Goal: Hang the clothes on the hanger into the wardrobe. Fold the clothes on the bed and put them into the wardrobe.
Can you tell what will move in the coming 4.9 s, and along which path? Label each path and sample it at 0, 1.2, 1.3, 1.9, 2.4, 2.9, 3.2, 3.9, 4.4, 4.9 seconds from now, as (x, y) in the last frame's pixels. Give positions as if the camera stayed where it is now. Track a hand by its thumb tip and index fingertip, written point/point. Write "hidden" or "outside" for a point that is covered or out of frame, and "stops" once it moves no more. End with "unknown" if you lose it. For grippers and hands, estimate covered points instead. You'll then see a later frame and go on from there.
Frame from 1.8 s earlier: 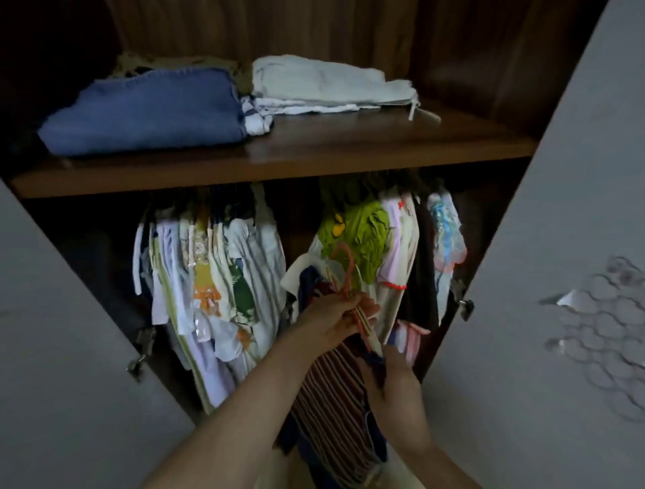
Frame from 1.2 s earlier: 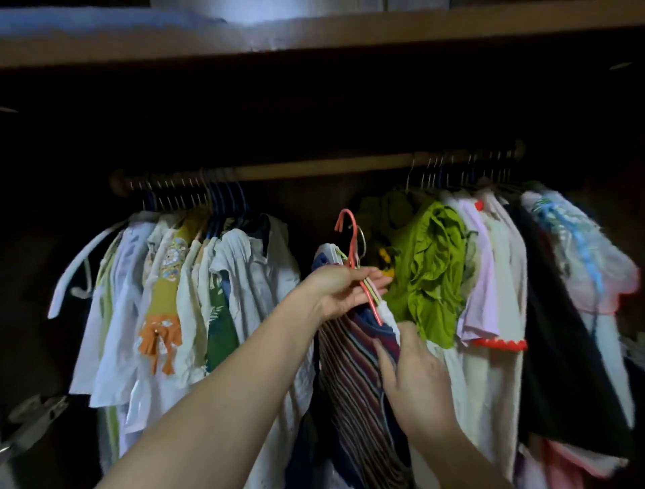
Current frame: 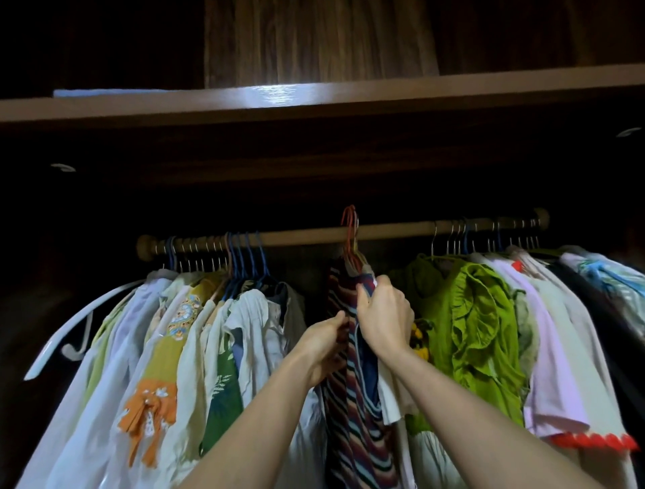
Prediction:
bunch of striped and white clothes on hangers: (363, 383) (377, 405) (386, 405) (364, 391) (357, 391) (357, 391) hidden hidden hidden hidden
left hand: (343, 312)/(360, 324) (376, 317)/(373, 323) (380, 319)/(379, 317) (346, 331)/(352, 306) (133, 427)/(137, 470) unknown
right hand: (362, 281)/(374, 285) (405, 296)/(403, 316) (414, 292)/(410, 311) (381, 312)/(367, 320) (331, 382)/(352, 347) unknown

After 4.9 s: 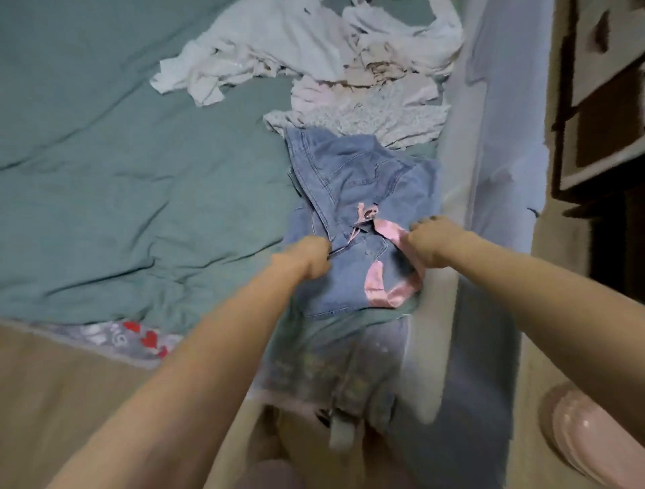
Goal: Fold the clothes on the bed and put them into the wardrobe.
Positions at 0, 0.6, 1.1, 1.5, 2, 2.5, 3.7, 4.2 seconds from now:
denim vest with pink collar: (358, 222) (356, 214) (325, 194) (247, 237) (221, 261) (245, 132) (253, 196) (253, 196)
left hand: (324, 260)/(323, 254) (332, 289)/(336, 275) (234, 214)/(242, 197) (98, 238)/(96, 213) (67, 186)/(69, 182) outside (137, 219)/(142, 224) (214, 196)/(219, 185)
right hand: (417, 252)/(402, 238) (395, 235)/(388, 233) (391, 187)/(403, 191) (306, 217)/(297, 232) (322, 227)/(301, 215) outside (266, 258)/(264, 258) (270, 188)/(275, 184)

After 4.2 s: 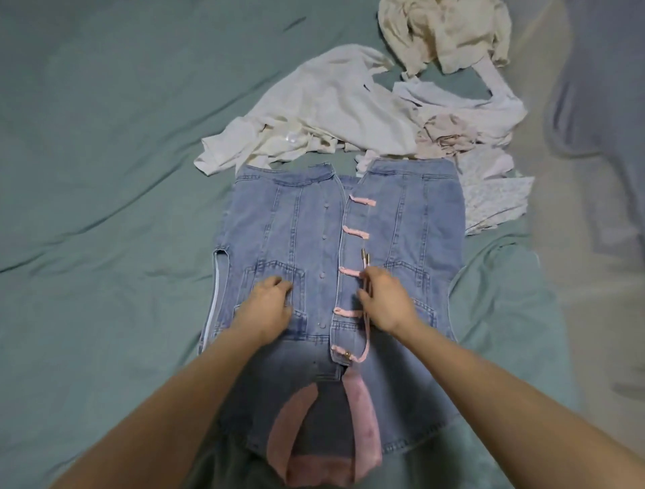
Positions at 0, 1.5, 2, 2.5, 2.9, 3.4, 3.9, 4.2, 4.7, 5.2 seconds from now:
denim vest with pink collar: (338, 297) (323, 299) (324, 284) (326, 278) (323, 286) (319, 286) (319, 297) (319, 303) (315, 309) (320, 311)
left hand: (288, 303)/(288, 284) (289, 299)/(288, 264) (316, 213)/(310, 194) (321, 221)/(314, 194) (280, 227)/(271, 206) (222, 240)/(223, 243) (218, 324)/(211, 329) (216, 389)/(218, 400) (223, 440)/(223, 391) (290, 474)/(286, 471)
right hand: (362, 289)/(364, 282) (331, 348)/(323, 318) (343, 199)/(341, 193) (353, 168)/(347, 167) (295, 219)/(297, 200) (245, 270)/(250, 239) (276, 345)/(279, 332) (235, 418)/(242, 377) (263, 442)/(268, 433) (372, 448)/(367, 423)

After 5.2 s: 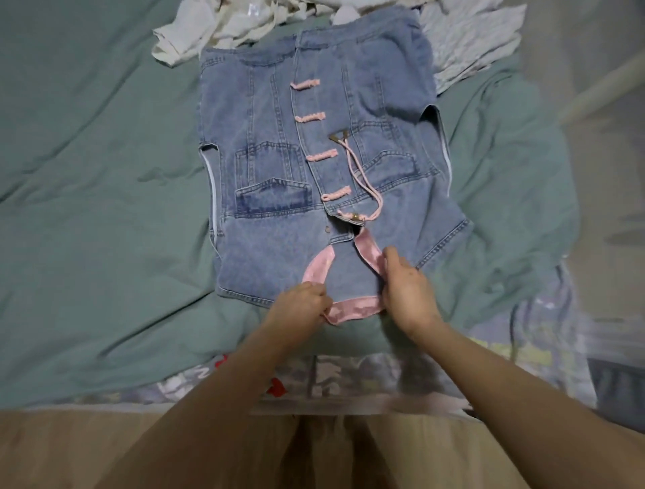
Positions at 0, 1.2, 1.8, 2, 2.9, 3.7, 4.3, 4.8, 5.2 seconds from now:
denim vest with pink collar: (324, 166) (327, 171) (336, 173) (336, 173) (329, 162) (336, 154) (333, 168) (341, 180) (337, 178)
left hand: (325, 316)/(321, 318) (373, 235)/(360, 199) (409, 284)/(393, 226) (404, 277)/(390, 235) (381, 112)/(358, 74) (387, 125)/(362, 77) (349, 121)/(333, 87) (225, 147)/(217, 157) (252, 196)/(250, 193)
right hand: (396, 282)/(387, 265) (446, 200)/(447, 216) (461, 233)/(444, 214) (458, 248)/(450, 230) (440, 52)/(439, 61) (417, 46)/(436, 29) (415, 100)/(415, 65) (257, 160)/(268, 128) (270, 204)/(274, 191)

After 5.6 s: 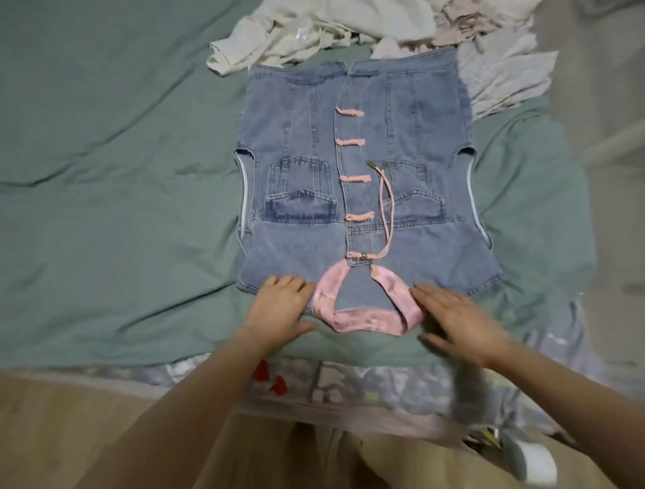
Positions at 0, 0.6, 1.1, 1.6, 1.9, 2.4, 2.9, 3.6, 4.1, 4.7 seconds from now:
denim vest with pink collar: (361, 192) (359, 190) (360, 271) (364, 235) (358, 212) (355, 191) (354, 188) (356, 192) (356, 192) (346, 192)
left hand: (312, 337)/(306, 300) (320, 305)/(326, 302) (308, 423)/(300, 427) (315, 224)/(328, 228) (301, 128)/(311, 133) (349, 155)/(337, 111) (388, 207)/(394, 152) (359, 167)/(343, 136) (261, 140)/(238, 124) (240, 184)/(242, 208)
right hand: (423, 345)/(417, 299) (430, 308)/(411, 296) (448, 417)/(432, 408) (478, 234)/(463, 233) (439, 136)/(439, 143) (400, 127)/(416, 123) (443, 164)/(453, 153) (422, 170)/(430, 141) (312, 196)/(321, 172) (302, 193)/(321, 169)

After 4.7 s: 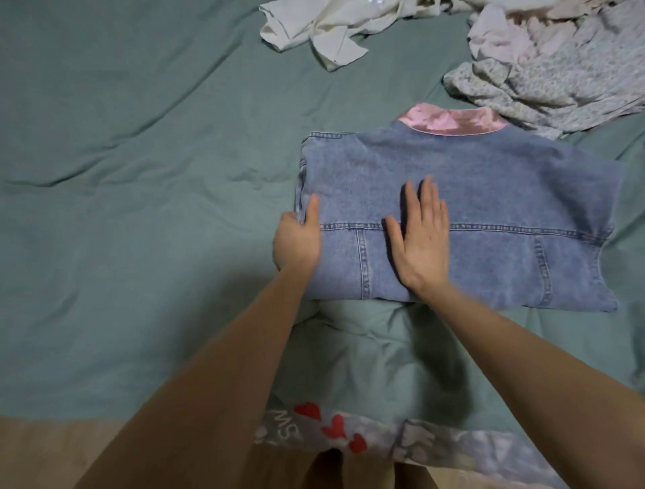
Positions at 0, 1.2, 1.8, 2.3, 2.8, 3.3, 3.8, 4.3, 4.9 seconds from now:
denim vest with pink collar: (453, 220) (490, 221) (598, 220) (562, 230) (548, 232) (558, 222) stops
left hand: (312, 198)/(309, 226) (381, 154)/(363, 143) (633, 186)/(587, 134) (569, 174)/(554, 157) (551, 171)/(518, 139) (562, 132)/(537, 127) (568, 174)/(552, 145) (532, 291)/(539, 252) (496, 303)/(499, 263)
right hand: (391, 215)/(412, 184) (435, 250)/(427, 242) (633, 119)/(604, 143) (609, 173)/(596, 165) (593, 174)/(622, 175) (623, 159)/(639, 130) (616, 202)/(630, 171) (569, 299)/(563, 250) (590, 310)/(585, 278)

